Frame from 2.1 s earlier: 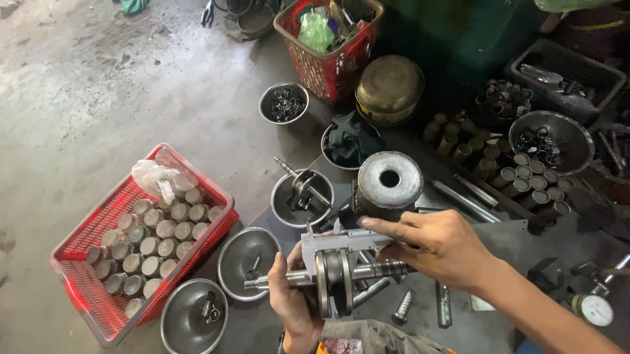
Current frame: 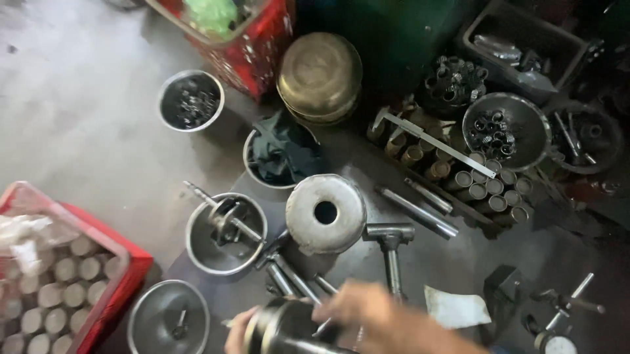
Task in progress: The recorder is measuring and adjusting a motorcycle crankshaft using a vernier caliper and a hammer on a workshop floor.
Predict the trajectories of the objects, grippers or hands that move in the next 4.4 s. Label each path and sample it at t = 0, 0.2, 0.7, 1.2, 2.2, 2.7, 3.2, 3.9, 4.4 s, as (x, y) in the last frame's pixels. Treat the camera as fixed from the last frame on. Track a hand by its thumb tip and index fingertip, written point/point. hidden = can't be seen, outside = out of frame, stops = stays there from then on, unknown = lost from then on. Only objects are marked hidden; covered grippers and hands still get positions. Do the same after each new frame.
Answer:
steel crankshaft with connecting rod: (281, 332) (300, 349) (302, 256) (306, 220) (335, 228) (338, 209) (343, 208) (339, 203) (336, 203)
steel hammer: (392, 258) (392, 258) (392, 258) (392, 258) (393, 255) (395, 255) (396, 259) (470, 186) outside
steel punch rod: outside outside outside (312, 332) (254, 260) (350, 181) (356, 179) (357, 175) (362, 180)
left hand: (268, 325)/(273, 310) (281, 291)/(307, 280) (245, 279)/(273, 277) (304, 313)/(306, 312) (322, 252)/(318, 229) (361, 191)/(357, 176) (364, 194)/(356, 177) stops
right hand: (341, 321)/(328, 307) outside/(318, 351) (318, 203)/(338, 201) (314, 194)/(329, 192) (386, 257)/(403, 253) (386, 256)/(403, 254) (387, 257)/(403, 253) (450, 186)/(436, 212) (496, 169)/(464, 184)

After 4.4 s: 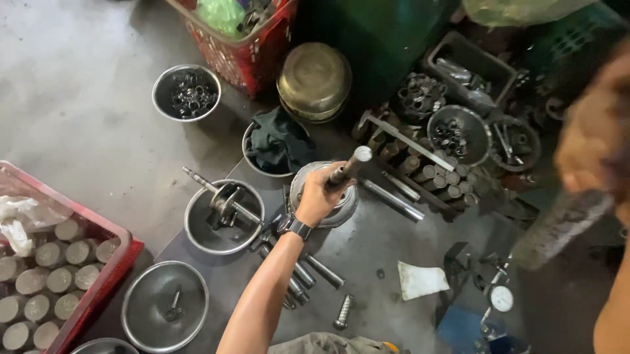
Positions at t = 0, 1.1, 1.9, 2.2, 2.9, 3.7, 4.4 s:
steel crankshaft with connecting rod: (331, 189) (330, 187) (330, 187) (331, 186) (270, 325) (287, 317) (294, 319)
vernier caliper: (406, 140) (406, 140) (402, 138) (423, 114) (367, 247) (344, 276) (348, 280)
steel hammer: (581, 202) (383, 246) (381, 256) stops
steel punch rod: (356, 164) (335, 270) (326, 251) stops
left hand: (355, 181)/(349, 165) (312, 272)/(324, 254) (336, 209)/(308, 171) (348, 177)/(322, 167) (208, 324)/(260, 284) (222, 311)/(266, 274) (232, 309)/(275, 277)
right hand: (458, 136)/(437, 152) (377, 245)/(386, 240) (426, 161)/(431, 153) (434, 166)/(440, 159) (392, 256)/(392, 221) (346, 295)/(353, 268) (351, 298)/(351, 281)

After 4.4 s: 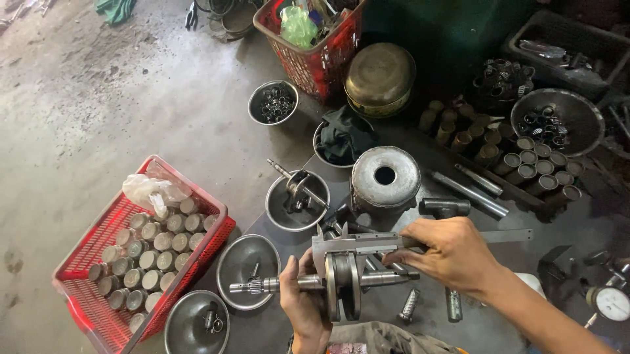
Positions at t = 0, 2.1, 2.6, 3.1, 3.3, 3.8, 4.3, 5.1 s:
steel crankshaft with connecting rod: (343, 284) (349, 302) (332, 303) (28, 212) outside outside (95, 223) (493, 229)
vernier caliper: (389, 243) (469, 152) stops
left hand: (287, 259)/(326, 241) (302, 263)/(320, 264) (285, 283)/(328, 252) outside/(50, 196) outside outside (78, 240)/(74, 205) (486, 221)/(496, 211)
right hand: (391, 261)/(393, 246) (432, 247)/(428, 219) (326, 332)/(329, 304) (87, 182)/(97, 197) outside (40, 208)/(33, 196) (100, 204)/(108, 195) outside

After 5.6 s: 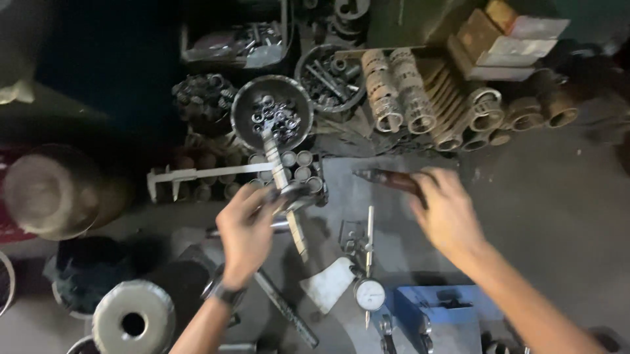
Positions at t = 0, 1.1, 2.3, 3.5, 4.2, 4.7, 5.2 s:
steel crankshaft with connecting rod: (290, 199) (327, 176) (266, 234) outside outside outside outside
reddish-brown pointed hand tool: (392, 180) (365, 177) (387, 172) hidden hidden hidden hidden
left hand: (280, 200)/(277, 191) (323, 172)/(322, 164) (260, 241)/(261, 227) outside outside outside outside
right hand: (412, 200)/(413, 174) (397, 199)/(383, 175) (396, 191)/(407, 169) outside outside outside outside

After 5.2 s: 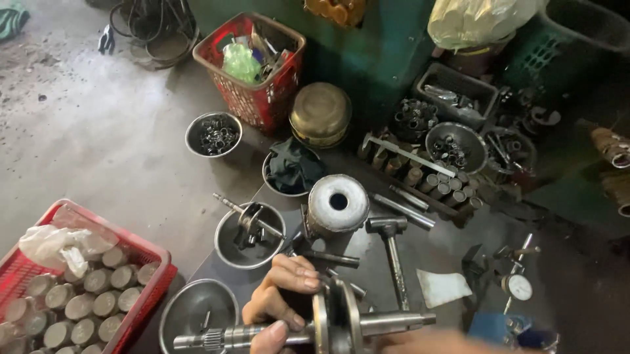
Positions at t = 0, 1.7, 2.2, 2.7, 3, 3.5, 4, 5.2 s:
steel crankshaft with connecting rod: (337, 323) (288, 311) (263, 309) (233, 305) (251, 271) (279, 268) (300, 292) (283, 258)
dark green rag: (294, 165) (294, 165) (288, 121) (443, 192) (411, 253) (310, 274) (345, 293) (320, 280)
right hand: (371, 261)/(345, 245) (328, 153)/(330, 147) (327, 86)/(324, 90) (504, 139)/(456, 131) (433, 214)/(399, 205) (298, 312)/(294, 261) (334, 258)/(308, 266) (306, 304)/(309, 262)

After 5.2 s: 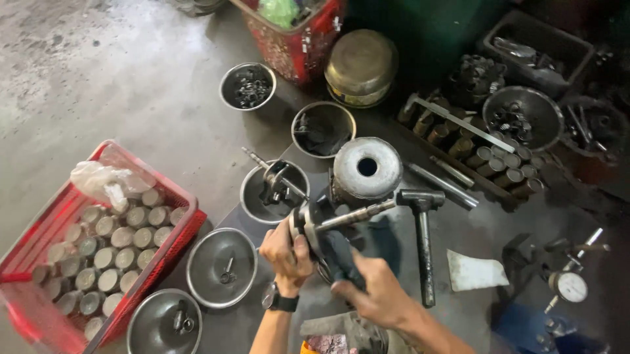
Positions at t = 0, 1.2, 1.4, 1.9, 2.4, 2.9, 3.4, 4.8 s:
steel crankshaft with connecting rod: (310, 231) (339, 302) (341, 302) (340, 189) (411, 226) (449, 225) (420, 177) (377, 159)
dark green rag: (346, 261) (337, 267) (337, 267) (337, 267) (369, 277) (371, 288) (294, 160) (341, 120)
left hand: (300, 236)/(295, 213) (316, 282)/(350, 279) (354, 293)/(370, 291) (360, 344)/(359, 323) outside/(372, 321) (364, 302)/(364, 289) (252, 149)/(237, 125) unknown
right hand: (328, 283)/(337, 239) (385, 303)/(378, 287) (355, 305)/(359, 298) (353, 207)/(362, 202) (422, 214)/(431, 209) (476, 222)/(482, 215) (443, 176)/(451, 171) (377, 162)/(387, 158)

